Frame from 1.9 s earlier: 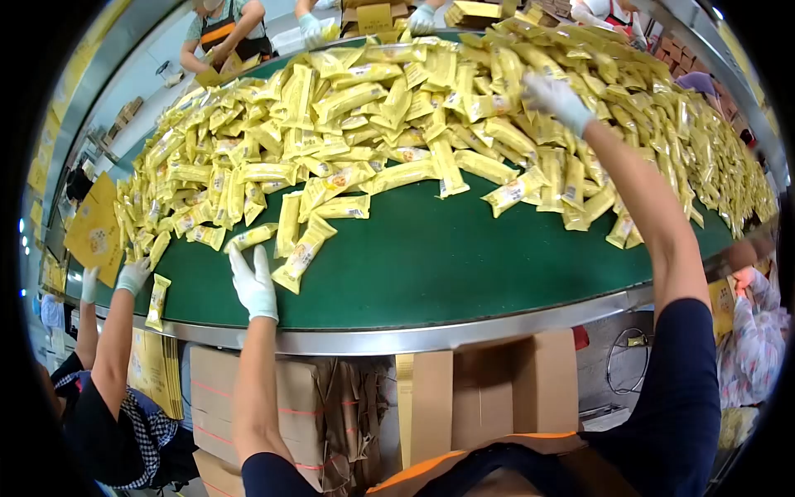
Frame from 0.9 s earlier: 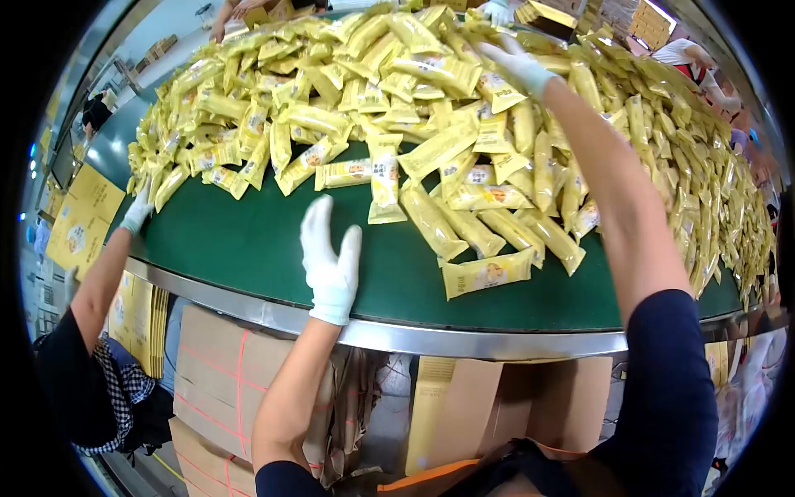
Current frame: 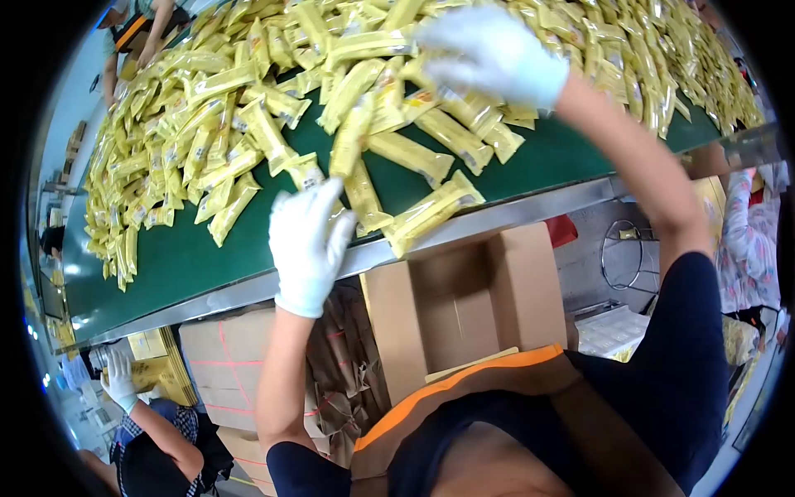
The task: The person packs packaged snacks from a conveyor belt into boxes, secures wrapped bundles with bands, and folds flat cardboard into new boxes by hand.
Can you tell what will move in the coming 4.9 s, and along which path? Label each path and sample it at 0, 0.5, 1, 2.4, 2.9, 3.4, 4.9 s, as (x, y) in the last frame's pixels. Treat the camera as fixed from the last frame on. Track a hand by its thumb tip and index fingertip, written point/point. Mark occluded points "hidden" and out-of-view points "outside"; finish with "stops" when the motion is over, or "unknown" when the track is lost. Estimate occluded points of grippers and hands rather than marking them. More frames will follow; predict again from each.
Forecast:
bunch of yellow snack packets: hidden (502, 165) (536, 100) (568, 156) (457, 165) (566, 180) (449, 356)
bunch of yellow snack packets: (311, 186) (324, 177) (273, 178) (286, 227) (344, 155) (310, 199) (414, 296)
left hand: (351, 218)/(339, 181) (326, 204)/(316, 157) (287, 202)/(257, 173) (307, 249)/(263, 206) (369, 172)/(328, 130) (332, 220)/(268, 159) (405, 334)/(415, 226)
right hand: (434, 78)/(408, 37) (527, 184)/(528, 149) (533, 106)/(552, 98) (568, 177)/(550, 127) (469, 204)/(457, 129) (578, 221)/(578, 161) (456, 360)/(431, 344)

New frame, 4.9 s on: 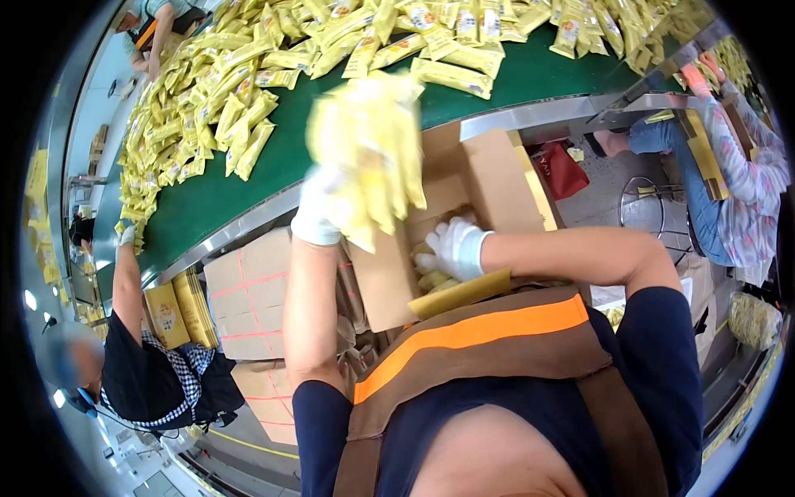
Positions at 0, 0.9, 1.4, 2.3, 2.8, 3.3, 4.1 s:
bunch of yellow snack packets: (440, 267) (450, 268) (441, 276) (457, 244) stops
bunch of yellow snack packets: (370, 155) (351, 165) (463, 194) (446, 190) stops
bunch of yellow snack packets: hidden hidden hidden (446, 73) (450, 42) (484, 73) (416, 53)
bunch of yellow snack packets: hidden hidden hidden hidden (397, 39) (342, 92) (357, 97)
left hand: (344, 153)/(376, 113) (299, 165)/(351, 123) (452, 226)/(470, 165) (412, 94)/(434, 74) (390, 58)/(382, 33) (337, 111)/(326, 86) (356, 125)/(345, 83)
right hand: (445, 269)/(422, 256) (458, 278)/(433, 258) (433, 268)/(421, 253) (450, 56)/(457, 51) (448, 43)/(463, 34) (501, 93)/(490, 63) (401, 35)/(413, 40)

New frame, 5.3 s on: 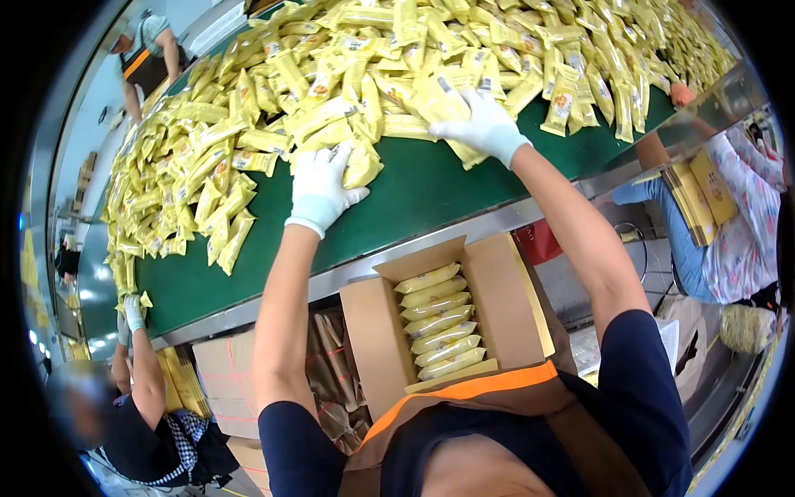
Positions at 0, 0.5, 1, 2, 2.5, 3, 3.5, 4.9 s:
bunch of yellow snack packets: (450, 118) (472, 161) (417, 198) (541, 120) (519, 146) (517, 169) (428, 366) (445, 345)
bunch of yellow snack packets: (358, 164) (357, 164) (354, 175) (331, 169) (353, 176) (348, 170) (434, 309) (434, 291)
left hand: (362, 194)/(345, 146) (368, 188)/(350, 144) (363, 195)/(346, 154) (349, 181)/(324, 121) (361, 201)/(337, 133) (356, 199)/(329, 129) (425, 349)/(440, 266) (309, 186)/(289, 145)
right hand: (432, 132)/(462, 95) (492, 189)/(483, 140) (434, 229)/(431, 186) (584, 106)/(531, 92) (526, 177)/(532, 119) (521, 199)/(515, 141) (431, 364)/(404, 343) (442, 198)/(419, 178)

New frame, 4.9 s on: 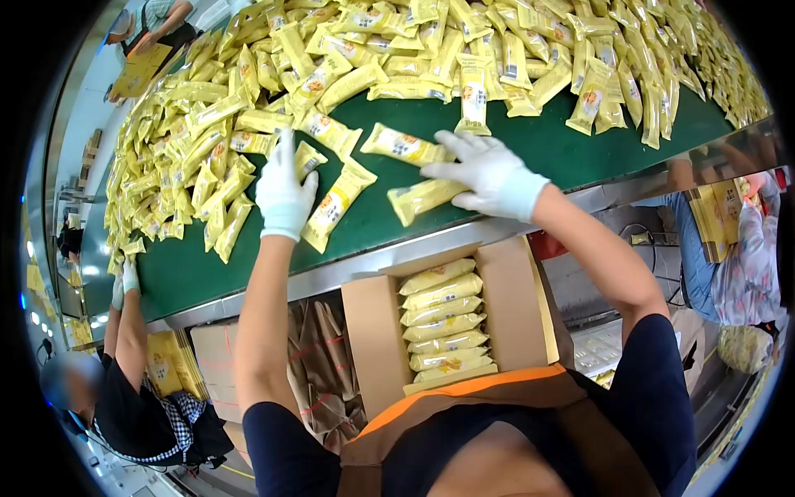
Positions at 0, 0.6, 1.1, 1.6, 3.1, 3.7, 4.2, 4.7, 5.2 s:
yellow cardboard box: (445, 318) (445, 318) (445, 318) (445, 318) (445, 318) (445, 318) (445, 318) (438, 328) (431, 326)
bunch of yellow snack packets: (407, 147) (397, 140) (481, 123) (562, 128) (470, 382) (454, 371) (448, 350) (446, 372) (440, 356)
bunch of yellow snack packets: (303, 162) (341, 185) (336, 197) (335, 198) (319, 343) (358, 430) (313, 381) (449, 293) (445, 309)
left hand: (311, 172)/(290, 128) (339, 214)/(322, 166) (333, 224)/(321, 187) (337, 225)/(314, 187) (277, 365)/(316, 311) (330, 470)/(380, 373) (286, 414)/(305, 338) (439, 313)/(447, 268) (454, 326)/(451, 280)
right hand: (456, 194)/(431, 170) (400, 158)/(422, 135) (484, 143)/(499, 111) (561, 101)/(538, 104) (501, 361)/(492, 385) (450, 398)/(473, 331) (470, 367)/(445, 326) (496, 372)/(473, 360) (491, 345)/(475, 341)

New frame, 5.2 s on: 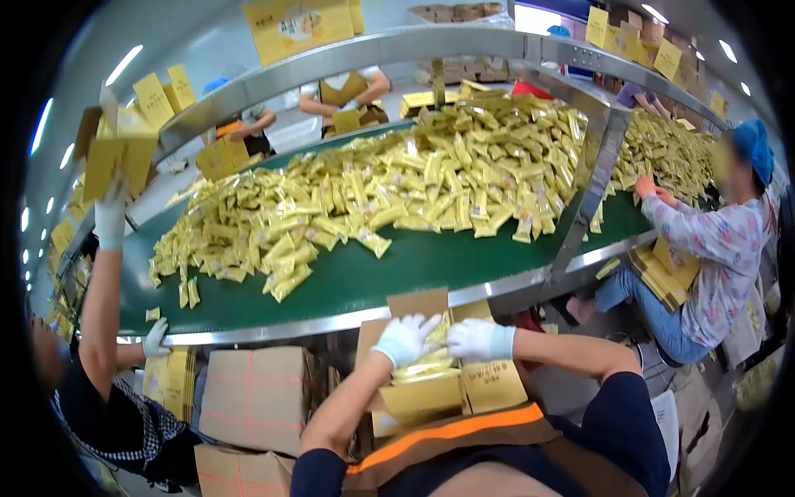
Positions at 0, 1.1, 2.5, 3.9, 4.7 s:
yellow cardboard box: (489, 379) (489, 379) (437, 372) (440, 345) (429, 360)
left hand: (438, 345)/(436, 315) (397, 361)/(376, 343) (359, 349)/(345, 325) (397, 379)/(388, 358) (400, 358)/(392, 326)
right hand: (465, 360)/(453, 355) (403, 60)/(401, 44) (484, 302)/(487, 302) (463, 375)/(452, 356) (466, 361)/(475, 331)

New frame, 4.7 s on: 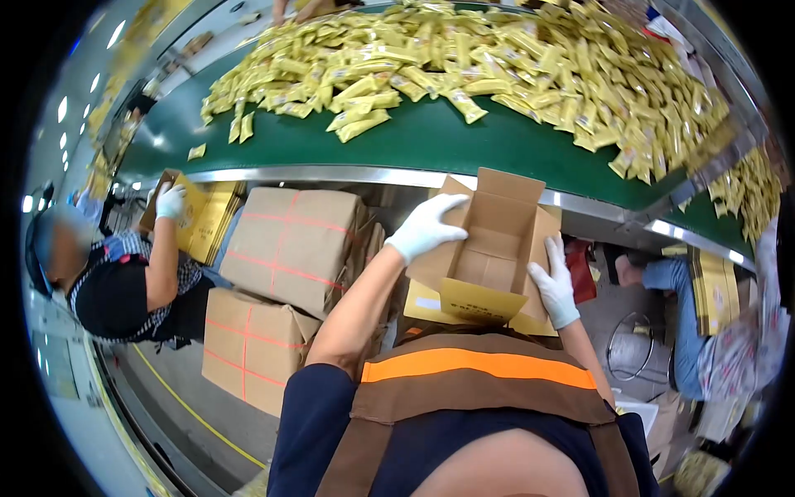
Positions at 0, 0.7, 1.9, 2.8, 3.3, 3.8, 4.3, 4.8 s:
yellow cardboard box: (489, 251) (498, 236) stops
bunch of yellow snack packets: hidden hidden hidden (531, 147) (538, 103) (504, 119) (554, 163) (545, 142)
left hand: (465, 238)/(468, 199) (362, 101)/(344, 86) (421, 160)/(425, 126) (414, 150)/(416, 127) (422, 147)/(421, 129) (425, 165)/(435, 134) (434, 148)/(441, 119) (441, 160)/(443, 124)
right hand: (528, 268)/(546, 240) (605, 101)/(614, 97) (522, 97)/(527, 101) (533, 155)/(543, 148) (532, 107)/(542, 105) (504, 134)/(511, 111) (556, 182)/(563, 160) (541, 158)/(544, 136)

